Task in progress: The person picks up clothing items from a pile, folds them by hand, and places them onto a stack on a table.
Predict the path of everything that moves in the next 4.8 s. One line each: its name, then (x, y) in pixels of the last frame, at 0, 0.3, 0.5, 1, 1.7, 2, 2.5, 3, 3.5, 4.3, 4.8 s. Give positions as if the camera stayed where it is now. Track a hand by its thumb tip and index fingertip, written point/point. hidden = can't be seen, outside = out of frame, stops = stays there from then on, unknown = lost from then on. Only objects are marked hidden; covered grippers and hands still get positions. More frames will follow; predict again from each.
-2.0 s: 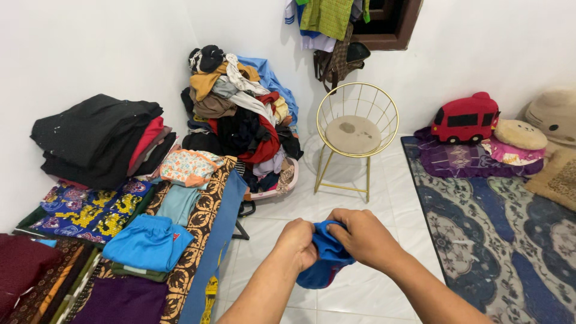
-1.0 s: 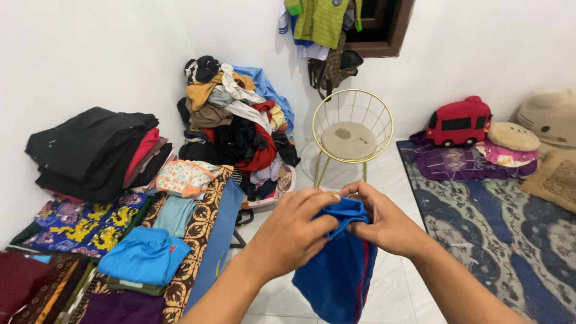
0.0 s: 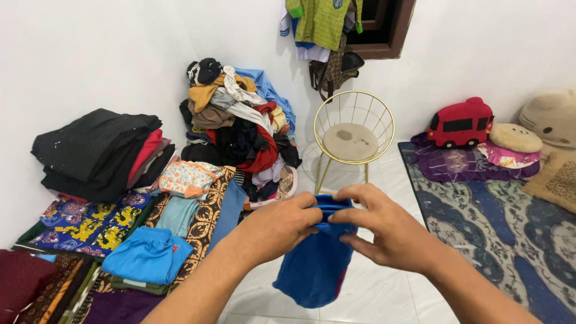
blue pants with pink stripes: (320, 254) (305, 253) (303, 253) (327, 252) (326, 248) (321, 249) (320, 259) (333, 251) (326, 260) (328, 247) (328, 242)
left hand: (315, 235)/(314, 225) (310, 230)/(308, 222) (306, 231)/(303, 223) (305, 229)/(298, 217) (334, 223)/(314, 165) (326, 207)/(323, 198) (322, 210)/(319, 195) (323, 218)/(316, 204) (330, 200)/(328, 206) (326, 218)/(323, 202) (321, 204)/(317, 201)
right hand: (346, 244)/(334, 221) (341, 246)/(331, 225) (338, 251)/(335, 233) (349, 237)/(357, 217) (338, 224)/(340, 175) (331, 219)/(333, 195) (332, 224)/(343, 206) (328, 225)/(338, 204) (326, 227)/(334, 203) (350, 202)/(342, 202) (356, 197)/(352, 193)

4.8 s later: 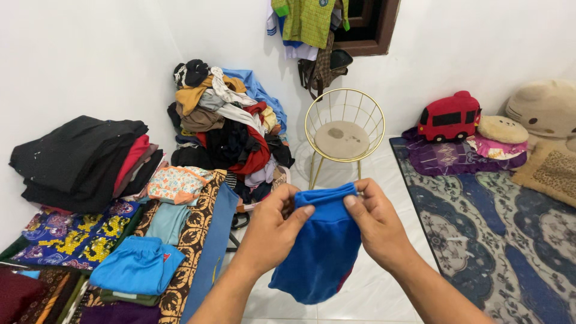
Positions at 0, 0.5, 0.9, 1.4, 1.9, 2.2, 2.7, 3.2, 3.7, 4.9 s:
blue pants with pink stripes: (320, 247) (322, 246) (325, 233) (319, 243) (327, 238) (325, 237) (327, 242) (333, 230) (331, 232) (11, 315)
left hand: (312, 208)/(308, 205) (313, 224)/(317, 214) (308, 221)/(313, 205) (300, 215)/(295, 205) (300, 226)/(304, 201) (295, 220)/(295, 210) (301, 185)/(307, 187) (299, 195)/(309, 198) (280, 185)/(266, 184) outside/(98, 313)
right hand: (347, 199)/(343, 195) (344, 213)/(331, 205) (350, 213)/(337, 206) (348, 222)/(342, 207) (354, 231)/(347, 202) (356, 225)/(353, 212) (355, 242)/(345, 215) (360, 228)/(343, 208) (359, 189)/(331, 197) outside

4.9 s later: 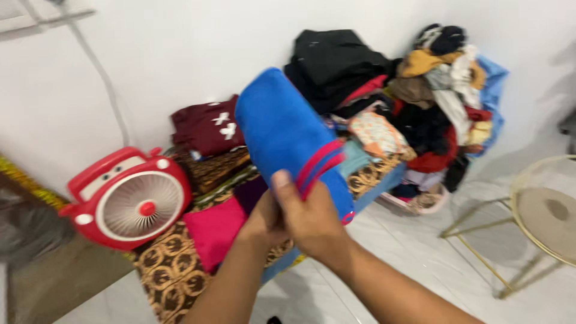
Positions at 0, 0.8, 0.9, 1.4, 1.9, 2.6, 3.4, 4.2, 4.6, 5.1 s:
blue pants with pink stripes: (290, 140) (250, 214) (251, 212) (233, 208) (222, 221) (222, 218) (230, 207) (256, 196) stops
left hand: (290, 176)/(313, 180) (187, 245)/(186, 247) (188, 244)/(187, 245) (151, 263)/(151, 262) (206, 259)/(176, 245) (206, 262)/(184, 244) (170, 244)/(164, 246) (261, 215)/(240, 188) (263, 206)/(251, 187) (261, 208)/(252, 188)
right hand: (284, 176)/(286, 178) (306, 194)/(306, 174) (311, 191)/(310, 165) (295, 174)/(296, 162) (253, 216)/(243, 191) (249, 223)/(240, 202) (206, 251)/(205, 233) (276, 187)/(279, 179) (265, 204)/(260, 182) (275, 187)/(276, 164)

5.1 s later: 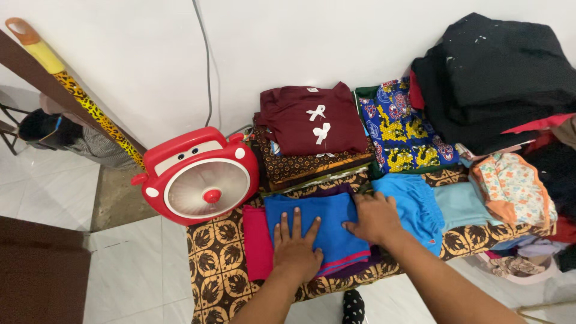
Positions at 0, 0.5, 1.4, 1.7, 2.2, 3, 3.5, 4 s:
blue pants with pink stripes: (321, 229) (321, 232) (293, 238) (285, 201) (277, 233) (277, 238) (294, 236) (315, 234)
left hand: (321, 250)/(317, 216) (320, 250)/(311, 218) (285, 237)/(280, 232) (261, 198)/(257, 178) (260, 219)/(259, 206) (261, 233)/(252, 228) (299, 247)/(303, 234) (294, 231)/(284, 223)
right hand: (345, 226)/(356, 193) (330, 223)/(339, 197) (314, 234)/(327, 219) (297, 200)/(295, 194) (287, 205)/(282, 208) (279, 243)/(287, 207) (305, 229)/(324, 201) (354, 232)/(371, 201)

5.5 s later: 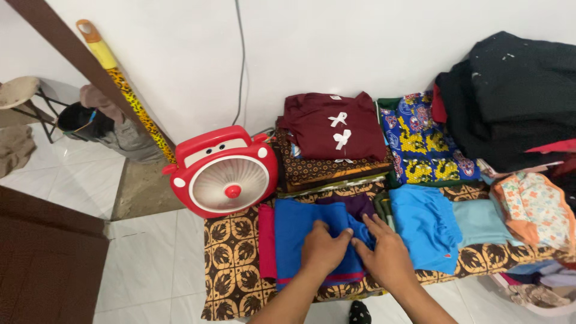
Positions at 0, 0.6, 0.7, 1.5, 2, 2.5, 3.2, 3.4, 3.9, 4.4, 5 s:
blue pants with pink stripes: (319, 241) (323, 238) (310, 238) (311, 248) (324, 246) (329, 243) (309, 239) (304, 242) (299, 242) (278, 260) (288, 241)
left hand: (348, 230)/(324, 228) (259, 225)/(270, 213) (225, 233)/(234, 218) (269, 255)/(261, 240) (390, 288)/(377, 247) (357, 247)/(342, 222) (321, 228)/(312, 223) (295, 240)/(283, 228) (290, 242)/(266, 228) (253, 261)/(255, 240) (269, 232)/(247, 220)
right hand: (354, 239)/(364, 214) (384, 215)/(387, 212) (396, 212)/(403, 207) (385, 230)/(390, 224) (390, 229)/(386, 222) (385, 237)/(396, 211) (341, 233)/(339, 218) (331, 246)/(326, 229) (323, 255)/(328, 227) (287, 247)/(291, 237) (307, 228)/(316, 202)

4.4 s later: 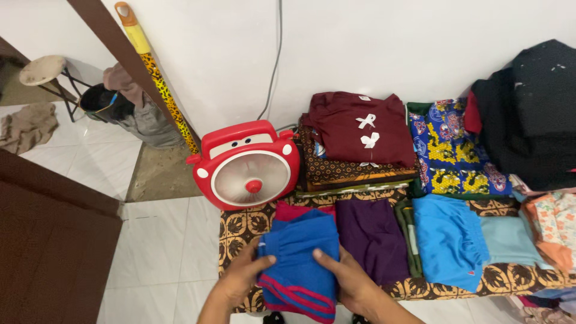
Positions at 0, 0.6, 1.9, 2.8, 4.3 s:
blue pants with pink stripes: (300, 261) (310, 242) (306, 236) (314, 242) hidden
left hand: (275, 258)/(277, 238) (291, 230)/(269, 216) (297, 234)/(289, 209) (312, 259)/(294, 207) outside
right hand: (312, 249)/(313, 239) (331, 232)/(343, 207) (302, 252)/(305, 217) (322, 268)/(325, 214) outside

